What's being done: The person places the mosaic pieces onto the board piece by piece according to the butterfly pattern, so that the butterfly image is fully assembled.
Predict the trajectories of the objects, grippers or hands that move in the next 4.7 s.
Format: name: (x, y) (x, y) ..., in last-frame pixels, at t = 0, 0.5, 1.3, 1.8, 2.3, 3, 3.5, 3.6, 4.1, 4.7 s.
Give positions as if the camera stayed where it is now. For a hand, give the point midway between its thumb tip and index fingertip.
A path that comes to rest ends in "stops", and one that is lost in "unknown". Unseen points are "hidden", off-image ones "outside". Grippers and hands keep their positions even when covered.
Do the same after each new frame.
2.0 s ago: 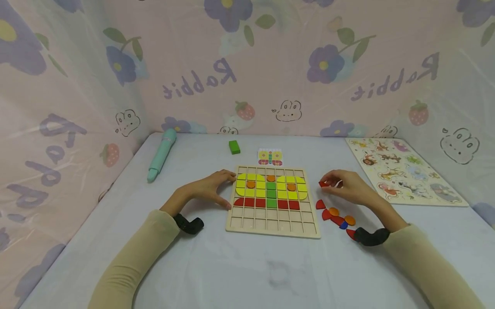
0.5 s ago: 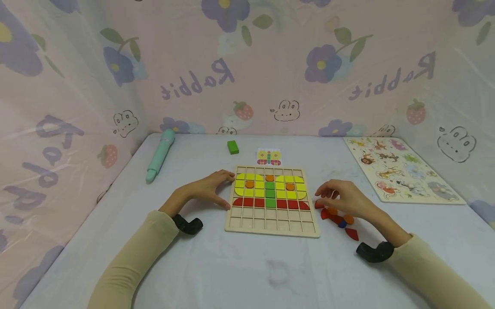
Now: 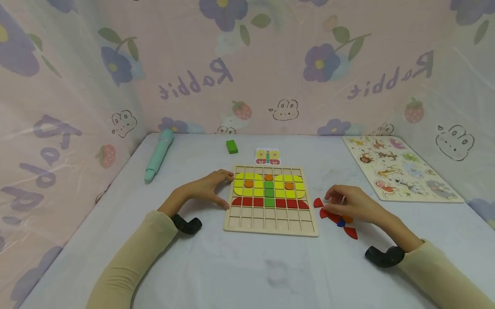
red quarter-circle mosaic piece: (318, 203) (319, 200) (306, 215) stops
orange round mosaic piece: (348, 220) (348, 220) (348, 220) (348, 220) (348, 220) (348, 220) (337, 206) (326, 203) (294, 213) (293, 213)
right hand: (328, 208) (324, 203) (309, 217) (308, 215) (310, 213) (352, 220) (338, 209) (328, 206) (295, 215) (295, 215)

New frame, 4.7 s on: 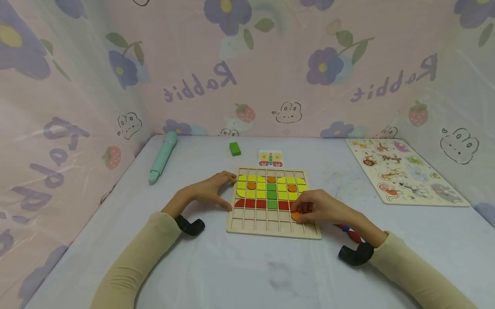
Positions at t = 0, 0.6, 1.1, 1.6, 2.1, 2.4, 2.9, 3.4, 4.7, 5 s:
red quarter-circle mosaic piece: (339, 223) (339, 223) (340, 222) (341, 220) (342, 216) (329, 207) (286, 214) stops
right hand: (298, 217) (337, 208) (344, 226) (344, 222) (345, 220) (331, 212) (287, 217) (286, 217) (335, 208) (337, 210)

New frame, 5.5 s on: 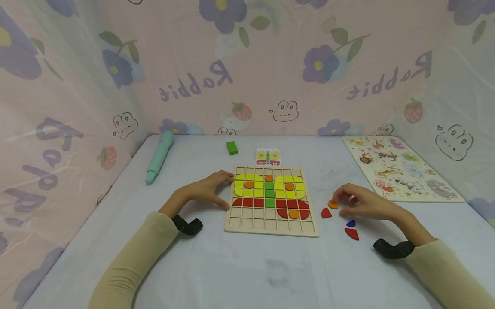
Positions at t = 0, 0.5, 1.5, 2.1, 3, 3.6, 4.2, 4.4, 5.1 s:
blue semicircle mosaic piece: (350, 223) (351, 225) (276, 207) (270, 211) stops
red quarter-circle mosaic piece: (326, 214) (326, 214) (326, 214) (326, 214) (326, 214) (326, 213) (326, 211) (323, 208) (263, 212)
right hand: (341, 209) (358, 227) (279, 210) (271, 214) (275, 209) (328, 211) (332, 215) (328, 211) (267, 214)

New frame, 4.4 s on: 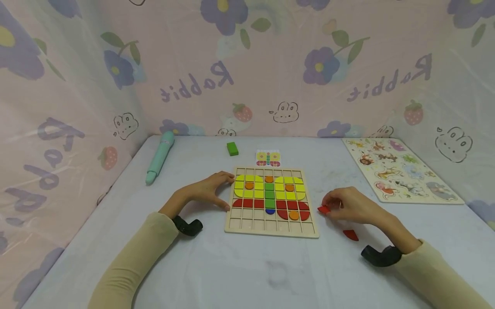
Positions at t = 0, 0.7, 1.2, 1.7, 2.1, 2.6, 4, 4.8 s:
red quarter-circle mosaic piece: (323, 209) (264, 213) (259, 214) stops
orange round mosaic piece: (332, 204) (332, 204) (332, 204) (332, 204) (332, 204) hidden (268, 200) (248, 212)
right hand: (328, 212) (267, 215) (261, 214) (262, 214) (262, 212) (311, 198) (269, 202) (248, 214)

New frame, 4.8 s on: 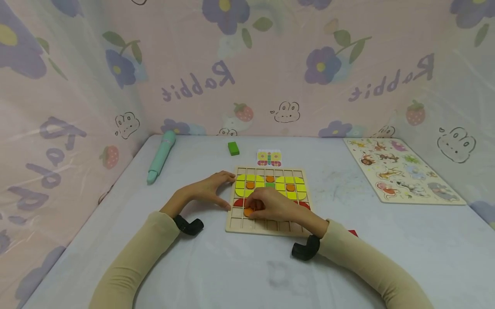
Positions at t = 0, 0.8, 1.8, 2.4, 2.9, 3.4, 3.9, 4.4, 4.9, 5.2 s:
red quarter-circle mosaic piece: (353, 233) (353, 233) (349, 228) (337, 215) (260, 205) (238, 209) stops
right hand: (249, 213) (296, 209) (350, 228) (341, 220) (264, 209) (239, 212) stops

